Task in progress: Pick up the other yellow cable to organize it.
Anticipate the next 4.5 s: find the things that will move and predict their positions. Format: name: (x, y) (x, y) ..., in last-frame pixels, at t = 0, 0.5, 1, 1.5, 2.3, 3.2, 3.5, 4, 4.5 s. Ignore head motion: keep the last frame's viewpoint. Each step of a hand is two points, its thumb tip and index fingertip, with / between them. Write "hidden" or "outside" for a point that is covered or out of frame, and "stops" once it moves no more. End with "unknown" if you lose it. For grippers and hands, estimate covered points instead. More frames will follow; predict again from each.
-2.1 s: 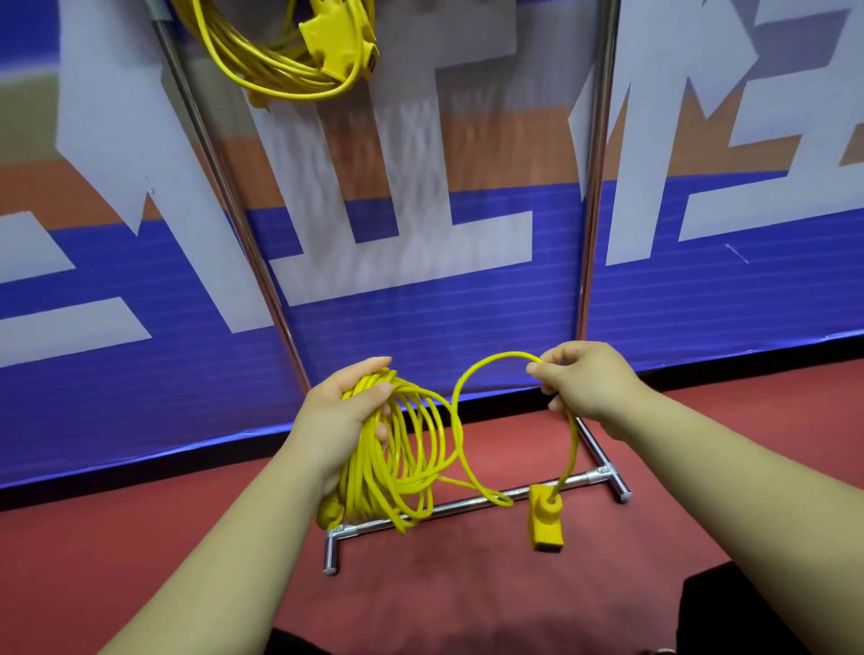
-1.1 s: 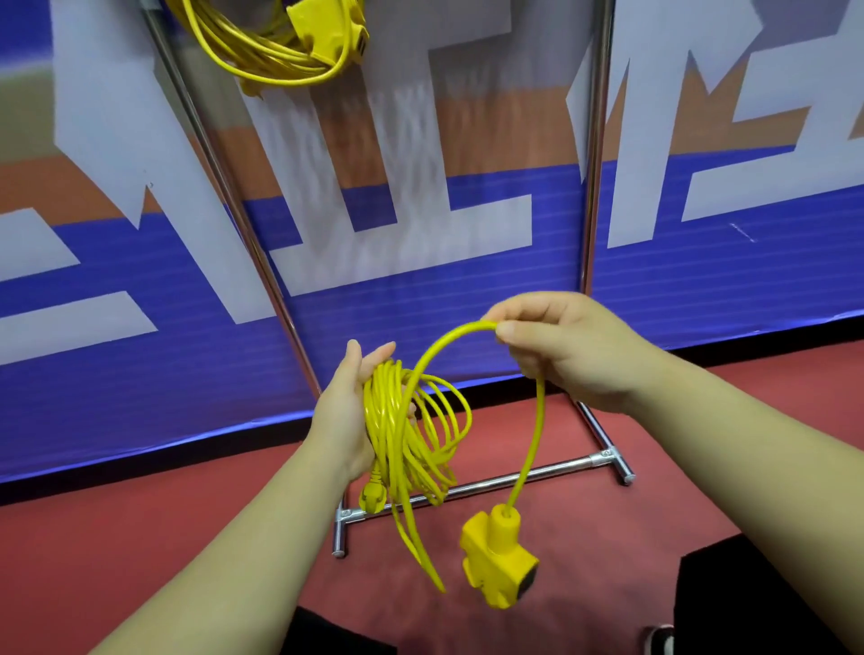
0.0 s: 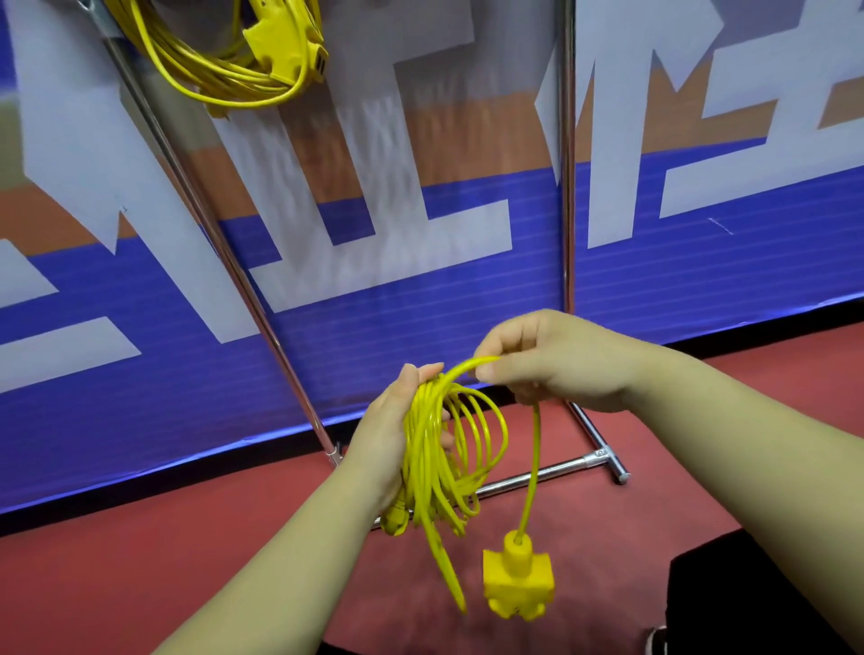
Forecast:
yellow extension cable with socket block: (443, 450) (456, 460) (474, 481) (458, 469) (400, 425) (277, 400) (281, 411) (345, 443) (457, 469)
left hand: (421, 362)/(450, 368) (463, 419)/(461, 363) (474, 461)/(472, 378) (468, 454)/(462, 368) (377, 401)/(382, 321) (215, 371)/(194, 321) (235, 368)/(219, 334) (356, 397)/(360, 385) (486, 431)/(494, 418)
right hand: (477, 376)/(478, 379) (491, 376)/(484, 366) (554, 295)/(552, 296) (485, 354)/(483, 350) (504, 379)/(501, 365) (434, 475)/(423, 467) (431, 462)/(418, 453) (448, 371)/(455, 356) (476, 324)/(486, 311)

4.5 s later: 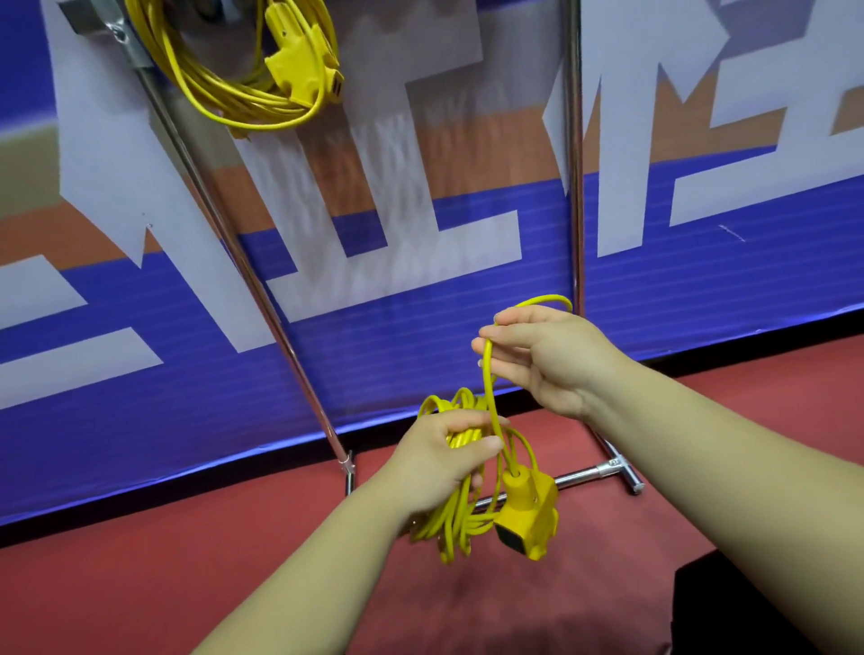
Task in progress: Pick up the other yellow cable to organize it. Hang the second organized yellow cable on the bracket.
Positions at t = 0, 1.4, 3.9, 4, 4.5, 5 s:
yellow extension cable with socket block: (468, 475) (353, 431) (408, 480) (407, 475) (472, 412) (526, 348)
left hand: (497, 438)/(504, 425) (301, 363)/(300, 344) (375, 446)/(410, 365) (374, 439)/(400, 363) (441, 326)/(433, 265) (465, 334)/(455, 225)
right hand: (485, 333)/(495, 320) (501, 456)/(504, 450) (457, 458)/(405, 361) (459, 454)/(409, 365) (515, 363)/(485, 281) (589, 280)/(560, 219)

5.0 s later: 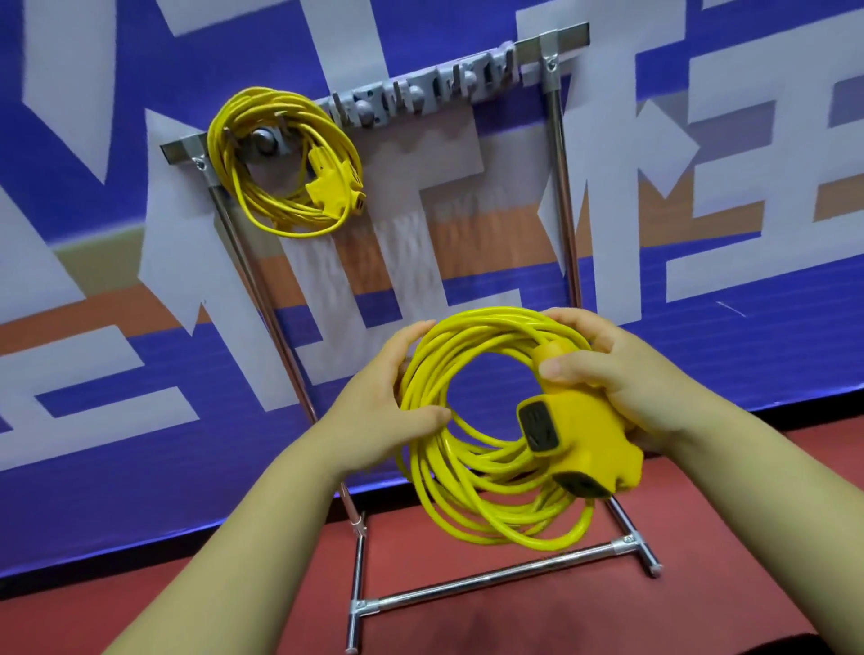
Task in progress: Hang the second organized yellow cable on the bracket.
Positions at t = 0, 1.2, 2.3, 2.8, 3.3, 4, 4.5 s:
yellow extension cable with socket block: (497, 428) (496, 69) (491, 98) (489, 102) (482, 113) (478, 114) (485, 112)
left hand: (448, 414)/(442, 323) (453, 35)/outside (463, 39)/outside (462, 33)/outside (462, 52)/(474, 16) (454, 66)/(471, 16) (457, 59)/(465, 12)
right hand: (543, 375)/(525, 321) (534, 6)/outside (526, 49)/(526, 9) (520, 19)/(516, 12) (521, 48)/(522, 36) (514, 36)/(504, 19) (514, 34)/(505, 19)

